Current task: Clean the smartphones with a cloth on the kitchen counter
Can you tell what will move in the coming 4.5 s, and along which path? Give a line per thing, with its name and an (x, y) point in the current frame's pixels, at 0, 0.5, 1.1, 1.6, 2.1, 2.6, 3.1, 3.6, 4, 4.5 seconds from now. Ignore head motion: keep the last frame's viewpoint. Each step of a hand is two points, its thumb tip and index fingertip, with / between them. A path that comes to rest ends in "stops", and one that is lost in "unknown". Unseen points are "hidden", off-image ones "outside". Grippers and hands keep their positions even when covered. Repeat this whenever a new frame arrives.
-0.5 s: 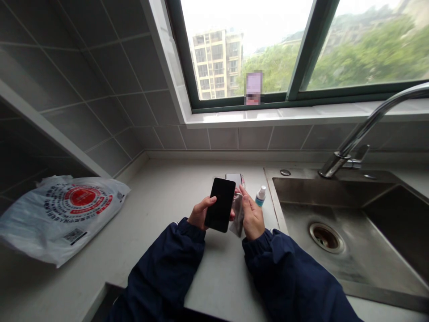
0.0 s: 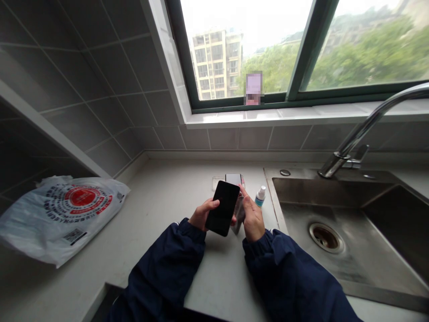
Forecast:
smartphone with lilac back: (223, 208) (224, 209) (225, 211) (228, 213) (217, 206) (211, 196) (214, 198) (224, 208) (225, 210) (227, 218)
light grey cleaning cloth: (239, 216) (240, 215) (241, 216) (244, 213) (236, 206) (234, 208) (237, 207) (227, 202) (224, 201) (229, 195)
left hand: (218, 201)/(234, 201) (219, 203)/(235, 203) (223, 208)/(235, 208) (227, 212)/(236, 216) (211, 199)/(230, 201) (207, 190)/(220, 184) (209, 190)/(224, 185) (214, 190)/(229, 193) (216, 190)/(233, 189) (224, 199)/(238, 191)
right hand: (245, 195)/(239, 185) (248, 194)/(243, 182) (250, 194)/(244, 182) (253, 191)/(243, 183) (246, 195)/(239, 190) (234, 201)/(238, 211) (243, 195)/(241, 202) (213, 230)/(209, 214) (222, 217)/(219, 196) (226, 212)/(231, 190)

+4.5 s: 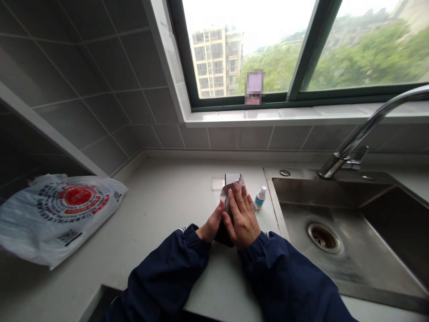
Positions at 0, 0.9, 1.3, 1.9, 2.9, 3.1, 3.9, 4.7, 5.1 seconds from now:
smartphone with lilac back: (228, 219) (224, 207) (219, 205) (225, 210) (225, 211) (222, 206) (211, 199) (228, 215) (227, 217)
light grey cleaning cloth: (230, 195) (223, 204) (219, 208) (228, 201) (226, 202) (221, 204) (211, 218) (232, 200) (233, 202)
left hand: (225, 200)/(238, 191) (206, 189)/(230, 188) (201, 188)/(227, 187) (211, 192)/(234, 190) (209, 192)/(231, 188) (202, 190)/(228, 187) (189, 186)/(216, 184) (216, 197)/(238, 193) (218, 199)/(240, 193)
right hand: (227, 213)/(232, 190) (216, 229)/(214, 203) (212, 235)/(211, 207) (215, 224)/(225, 196) (213, 226)/(223, 197) (208, 234)/(215, 202) (204, 245)/(203, 214) (217, 224)/(229, 196) (221, 219)/(237, 195)

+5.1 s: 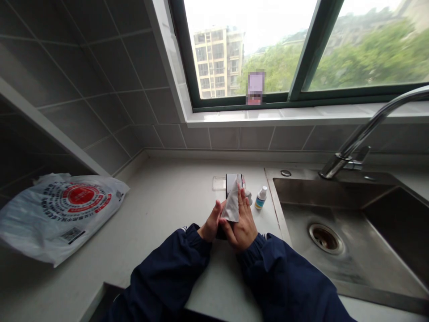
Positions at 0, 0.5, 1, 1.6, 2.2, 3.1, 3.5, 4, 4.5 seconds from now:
smartphone with lilac back: (228, 216) (227, 214) (223, 209) (218, 204) (213, 200) (228, 215) (229, 218) (216, 202) (207, 198)
light grey cleaning cloth: (234, 201) (233, 200) (231, 200) (221, 207) (214, 217) (232, 202) (234, 202) (218, 209) (211, 214)
left hand: (219, 198)/(241, 193) (218, 198)/(239, 191) (212, 193)/(230, 187) (199, 188)/(222, 184) (191, 186)/(220, 185) (216, 196)/(237, 190) (219, 200)/(241, 191) (195, 189)/(219, 183) (186, 187)/(209, 181)

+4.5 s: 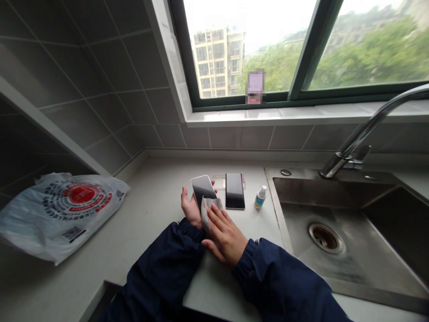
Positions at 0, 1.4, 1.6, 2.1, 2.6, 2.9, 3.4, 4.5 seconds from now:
smartphone with lilac back: (206, 197) (213, 200) (215, 201) (219, 203) (220, 203) (219, 203) (219, 204) (224, 206)
light grey cleaning cloth: (210, 213) (214, 212) (216, 210) (220, 206) (220, 206) (220, 206) (220, 206) (227, 199)
left hand: (186, 186)/(209, 180) (193, 187)/(220, 184) (196, 187)/(223, 185) (201, 189)/(225, 186) (201, 189)/(225, 186) (202, 189)/(225, 186) (202, 189)/(225, 185) (204, 194)/(225, 184)
right hand: (205, 241)/(204, 214) (204, 242)/(206, 212) (203, 243)/(208, 210) (203, 242)/(212, 207) unknown

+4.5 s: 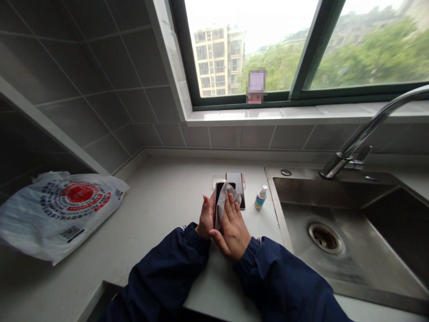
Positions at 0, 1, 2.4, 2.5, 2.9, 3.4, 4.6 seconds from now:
smartphone with lilac back: (224, 207) (213, 200) (226, 211) (225, 210) (219, 204) (212, 199) (207, 197)
light grey cleaning cloth: (227, 199) (215, 211) (236, 193) (233, 194) (226, 197) (221, 200) (213, 210)
left hand: (204, 194)/(225, 184) (192, 186)/(221, 184) (217, 198)/(234, 188) (214, 196)/(230, 186) (205, 190)/(224, 183) (199, 186)/(220, 182) (188, 186)/(212, 182)
right hand: (210, 230)/(222, 199) (202, 244)/(205, 213) (221, 217)/(234, 191) (220, 218)/(232, 192) (213, 224)/(222, 196) (209, 231)/(214, 202) (213, 240)/(203, 218)

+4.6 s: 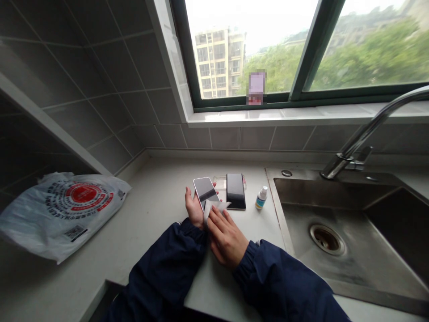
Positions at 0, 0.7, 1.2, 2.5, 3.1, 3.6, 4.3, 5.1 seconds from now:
smartphone with lilac back: (208, 198) (209, 198) (214, 201) (223, 208) (209, 199) (219, 204) (225, 212) (216, 202)
light grey cleaning cloth: (214, 210) (219, 205) (220, 204) (222, 202) (213, 212) (222, 205) (235, 193) (220, 204)
left hand: (189, 186)/(213, 183) (190, 186)/(214, 182) (196, 186)/(218, 183) (201, 190)/(227, 187) (187, 186)/(214, 183) (200, 187)/(222, 183) (213, 191)/(232, 187) (197, 186)/(215, 181)
right hand: (214, 241)/(204, 218) (209, 233)/(212, 208) (210, 232)/(213, 205) (208, 235)/(212, 206) (208, 239)/(203, 219) (209, 231)/(216, 204) (220, 217)/(232, 193) (220, 228)/(212, 208)

